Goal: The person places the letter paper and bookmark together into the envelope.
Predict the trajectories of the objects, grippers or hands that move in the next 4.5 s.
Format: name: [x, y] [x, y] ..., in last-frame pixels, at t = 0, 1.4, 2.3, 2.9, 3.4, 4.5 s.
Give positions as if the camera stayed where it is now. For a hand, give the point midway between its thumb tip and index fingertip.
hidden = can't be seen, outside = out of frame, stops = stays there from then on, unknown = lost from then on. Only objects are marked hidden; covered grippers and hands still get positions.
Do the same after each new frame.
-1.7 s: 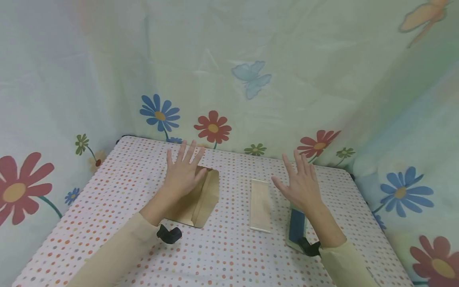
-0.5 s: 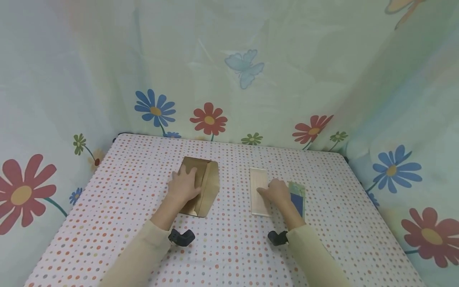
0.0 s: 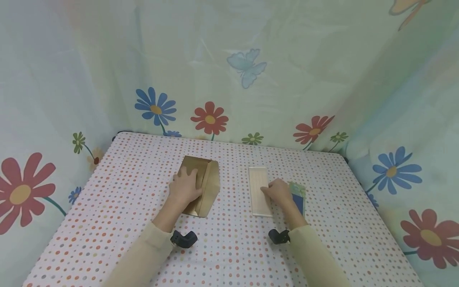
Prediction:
folded cream letter paper: [260, 191] [235, 187] [217, 187] [212, 186] [210, 186] [206, 185]
right hand: [275, 191] [254, 179] [236, 179] [231, 179] [228, 178] [221, 180]

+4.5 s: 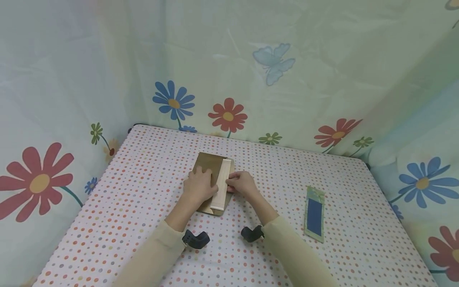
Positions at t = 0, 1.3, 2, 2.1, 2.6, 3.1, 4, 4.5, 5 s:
right hand: [237, 180] [231, 176] [239, 177] [244, 178] [282, 188] [326, 201] [340, 212] [339, 212] [335, 208]

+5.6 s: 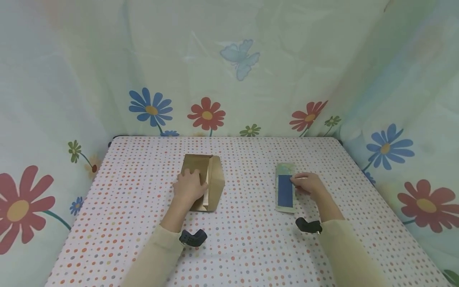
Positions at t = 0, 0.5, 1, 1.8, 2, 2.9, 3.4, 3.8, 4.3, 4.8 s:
blue and green bookmark: [285, 188] [269, 184] [250, 182] [227, 183] [223, 184] [215, 183] [213, 182] stops
right hand: [302, 179] [287, 174] [269, 172] [245, 172] [241, 173] [232, 173] [229, 172] stops

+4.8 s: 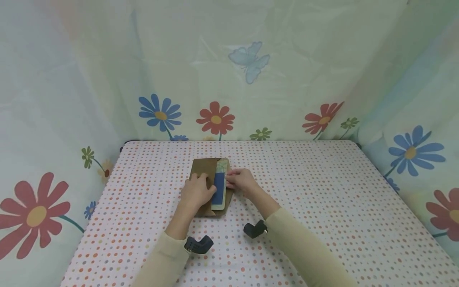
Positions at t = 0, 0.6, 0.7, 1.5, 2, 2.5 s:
right hand: [236, 176] [235, 174] [234, 174] [227, 176] [226, 177] [234, 178]

